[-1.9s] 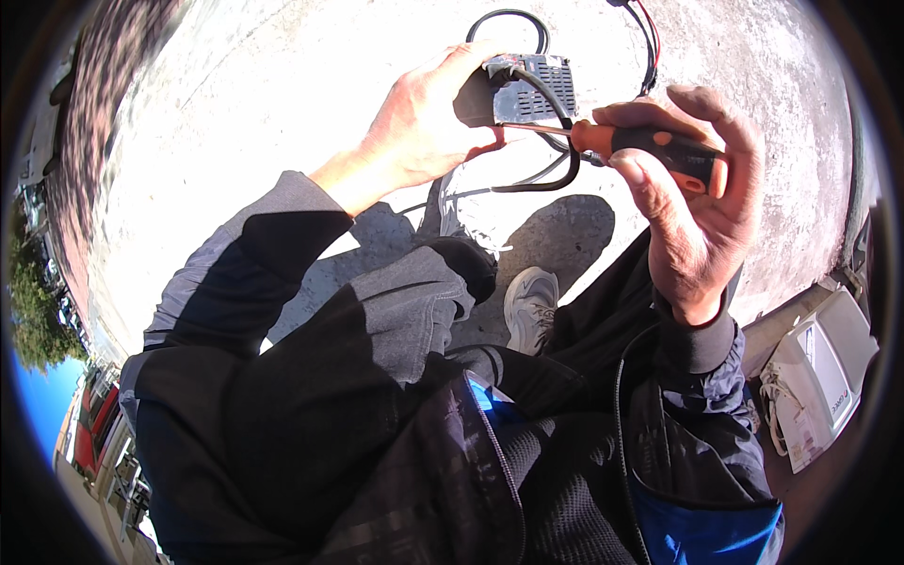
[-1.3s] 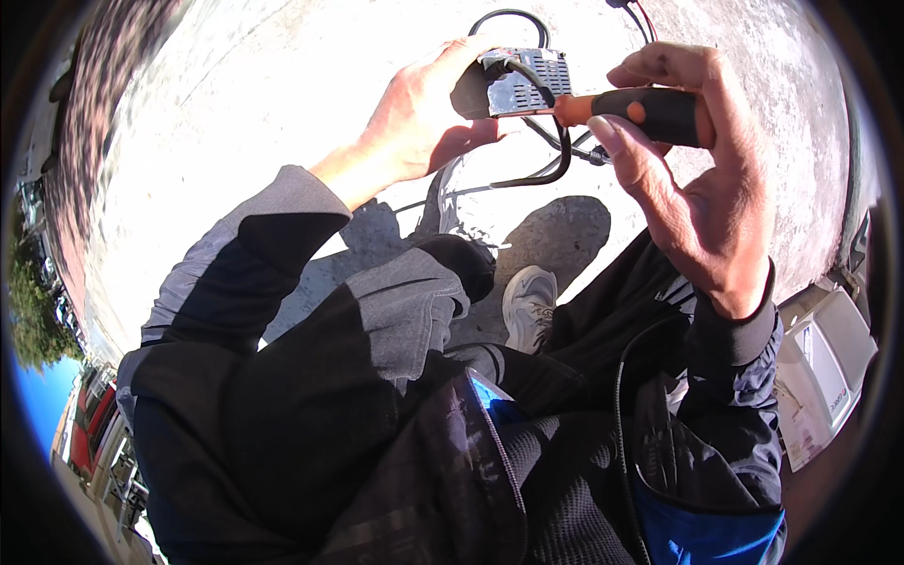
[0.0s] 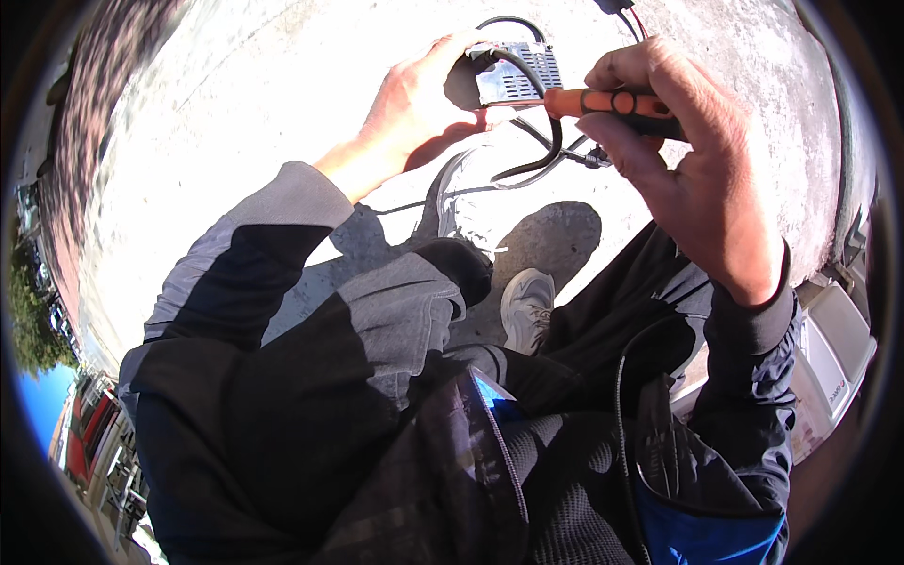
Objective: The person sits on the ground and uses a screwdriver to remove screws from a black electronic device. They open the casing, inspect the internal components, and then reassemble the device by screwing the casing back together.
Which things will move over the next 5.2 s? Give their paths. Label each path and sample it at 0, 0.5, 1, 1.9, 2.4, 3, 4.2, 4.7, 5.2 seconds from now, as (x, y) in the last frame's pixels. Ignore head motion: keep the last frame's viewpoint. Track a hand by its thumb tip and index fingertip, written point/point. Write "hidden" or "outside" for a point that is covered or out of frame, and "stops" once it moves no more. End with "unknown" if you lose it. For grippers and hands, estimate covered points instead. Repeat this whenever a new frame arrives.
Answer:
black battery charger with cables: (501, 78) (524, 81) (530, 78) (530, 79) (539, 99) (538, 89) (530, 79) (519, 71) (522, 71)
orange and black screwdriver: (593, 106) (630, 113) (633, 95) (635, 104) (633, 100) (645, 111) (629, 96) (624, 103) (624, 87)
left hand: (503, 115)/(493, 41) (522, 124)/(516, 47) (535, 124)/(516, 55) (526, 123)/(517, 57) (537, 141)/(527, 73) (535, 133)/(522, 60) (521, 138)/(507, 58) stops
right hand: (595, 120)/(598, 85) (635, 124)/(647, 101) (652, 113)/(641, 77) (659, 115)/(650, 73) (636, 85)/(634, 48) (666, 113)/(667, 69) (654, 113)/(651, 35) (630, 107)/(633, 61) (634, 93)/(635, 23)

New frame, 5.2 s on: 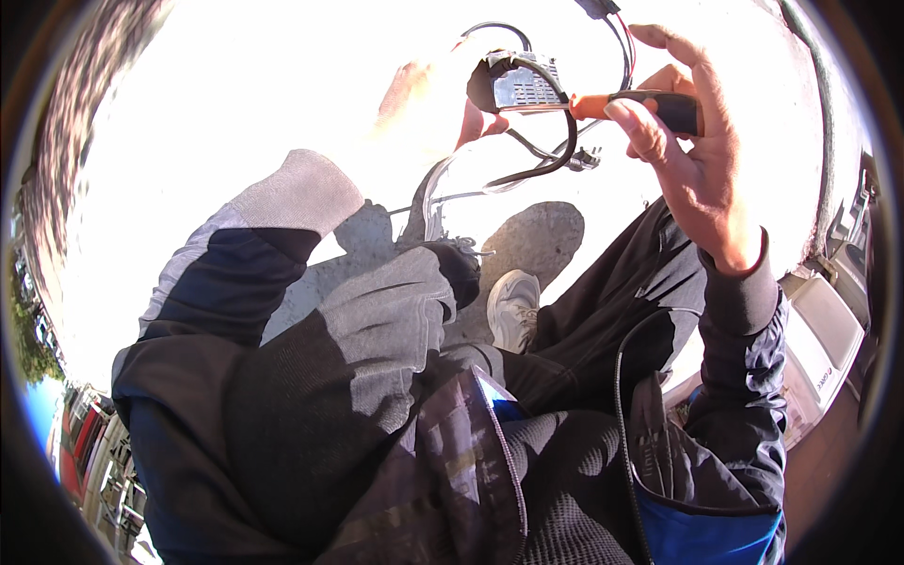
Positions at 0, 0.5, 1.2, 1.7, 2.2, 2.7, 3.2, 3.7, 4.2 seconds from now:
black battery charger with cables: (511, 83) (513, 86) (513, 91) (507, 105) (511, 108) (513, 110) (513, 109) (506, 108) (497, 109)
orange and black screwdriver: (613, 107) (611, 101) (634, 109) (621, 83) (612, 81) (615, 72) (607, 78) (605, 73) (645, 103)
left hand: (506, 151)/(492, 70) (507, 153)/(492, 70) (506, 149)/(491, 68) (504, 150)/(501, 69) (509, 148)/(511, 72) (507, 149)/(511, 74) (511, 148)/(512, 76) (500, 150)/(505, 70) (484, 146)/(496, 71)
right hand: (622, 114)/(626, 44) (621, 111)/(628, 34) (656, 104)/(660, 47) (638, 111)/(649, 57) (634, 111)/(638, 69) (613, 58)/outside (628, 88)/(631, 67) (618, 86)/(625, 49) (652, 120)/(662, 99)

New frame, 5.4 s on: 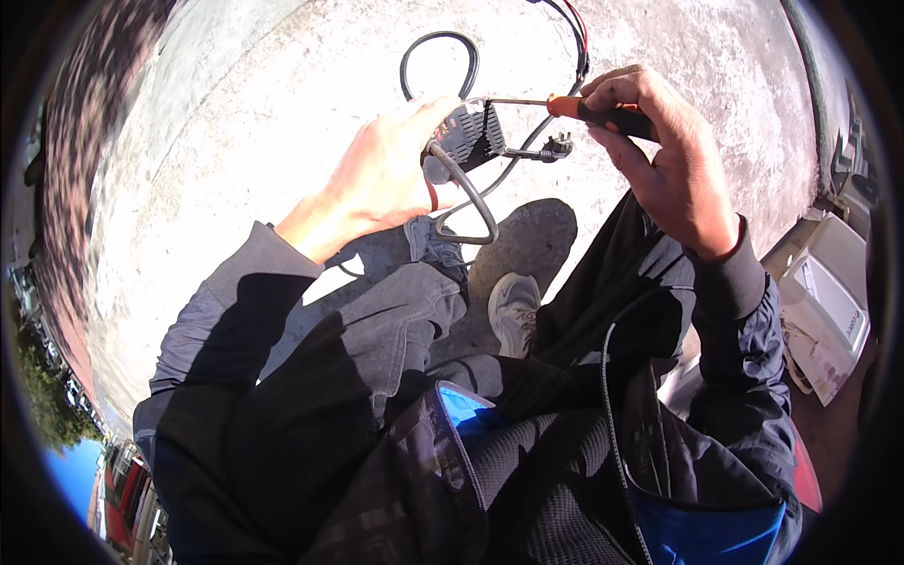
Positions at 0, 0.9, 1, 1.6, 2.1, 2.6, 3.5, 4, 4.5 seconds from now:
black battery charger with cables: (446, 145) (444, 146) (443, 145) (445, 149) (442, 140) (437, 164) (442, 189) (424, 206) (425, 205)
orange and black screwdriver: (582, 110) (591, 115) (587, 116) (586, 105) (583, 108) (592, 147) (598, 206) (579, 191) (581, 189)
left hand: (451, 185)/(458, 101) (464, 189)/(458, 109) (465, 191)/(451, 110) (469, 188)/(458, 104) (478, 187)/(447, 99) (468, 228)/(473, 126) (461, 251)/(506, 163) (459, 248)/(489, 158) (461, 249)/(489, 156)
right hand: (594, 129)/(595, 102) (593, 110)/(601, 98) (600, 126)/(602, 66) (602, 108)/(605, 73) (591, 104)/(598, 89) (614, 175)/(613, 146) (609, 227)/(613, 202) (597, 179)/(592, 173) (603, 186)/(602, 166)

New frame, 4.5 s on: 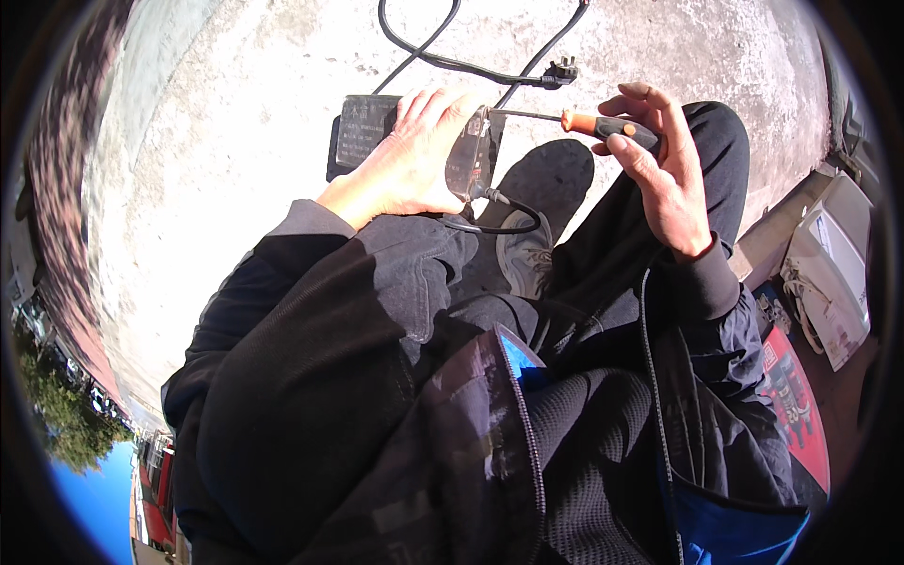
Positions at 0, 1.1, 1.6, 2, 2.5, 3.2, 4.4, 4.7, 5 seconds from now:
right hand: (620, 124)/(616, 99) (609, 121)/(604, 111) (611, 129)/(609, 109) (616, 123)/(605, 121) (618, 144)/(621, 141) (607, 141)/(614, 134) (618, 108)/(602, 124) (617, 119)/(610, 121) (618, 116)/(610, 129)

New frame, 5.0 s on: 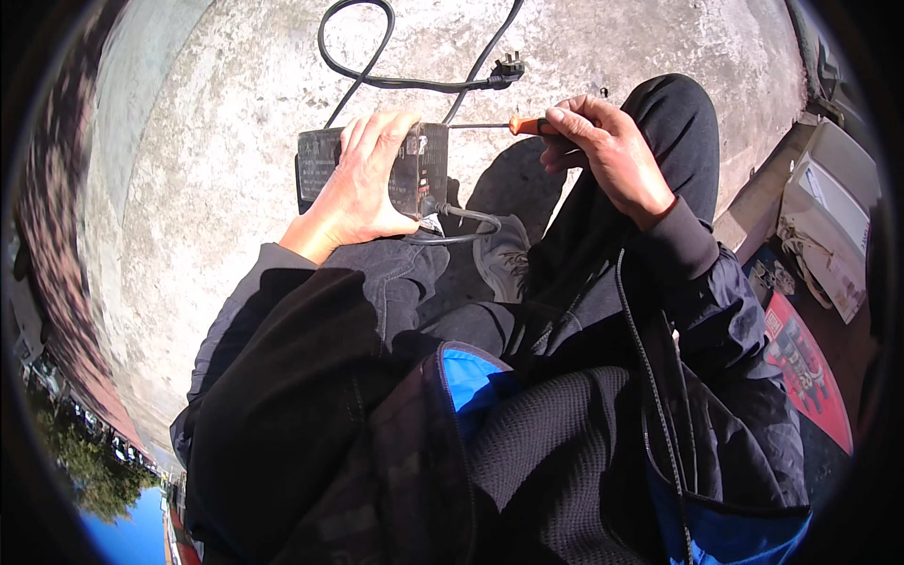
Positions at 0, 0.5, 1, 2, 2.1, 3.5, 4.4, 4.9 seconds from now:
black battery charger with cables: (373, 171) (311, 102) (236, 129) (267, 162) (270, 163) (325, 99) (321, 65) (316, 72)
orange and black screwdriver: (534, 126) (613, 57) (566, 14) (416, 97) (416, 99) hidden (406, 12) (376, 23)
left hand: (413, 212)/(419, 112) (339, 152)/(286, 49) (126, 177)/(152, 106) (154, 183)/(184, 134) (156, 183)/(186, 136) (241, 38)/(287, 32) (267, 108)/(337, 51) (250, 122)/(331, 51)
right hand: (555, 108)/(551, 123) (647, 73)/(630, 44) (592, 22)/(582, 5) (426, 103)/(393, 64) (423, 107)/(394, 74) (339, 150)/(357, 39) (416, 34)/outside (391, 74)/(366, 32)

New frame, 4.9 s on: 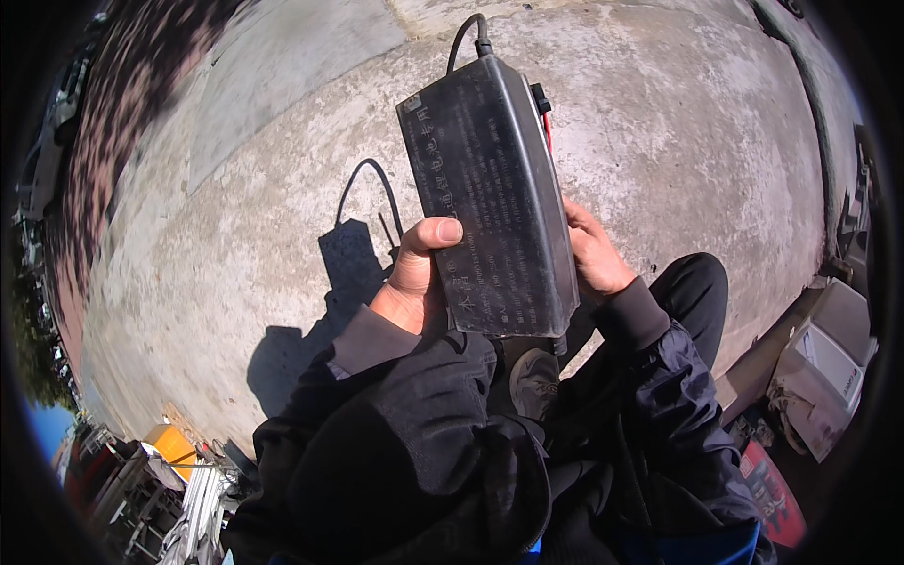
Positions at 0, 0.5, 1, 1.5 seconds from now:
black battery charger with cables: (490, 201) (500, 176) (336, 331) hidden
orange and black screwdriver: (573, 206) (594, 264) (632, 447) hidden
left hand: (454, 224)/(510, 191) (443, 191)/(512, 162) (173, 392)/(356, 280) unknown
right hand: (539, 228)/(522, 178) (539, 253)/(524, 187) (666, 517)/(601, 262) unknown

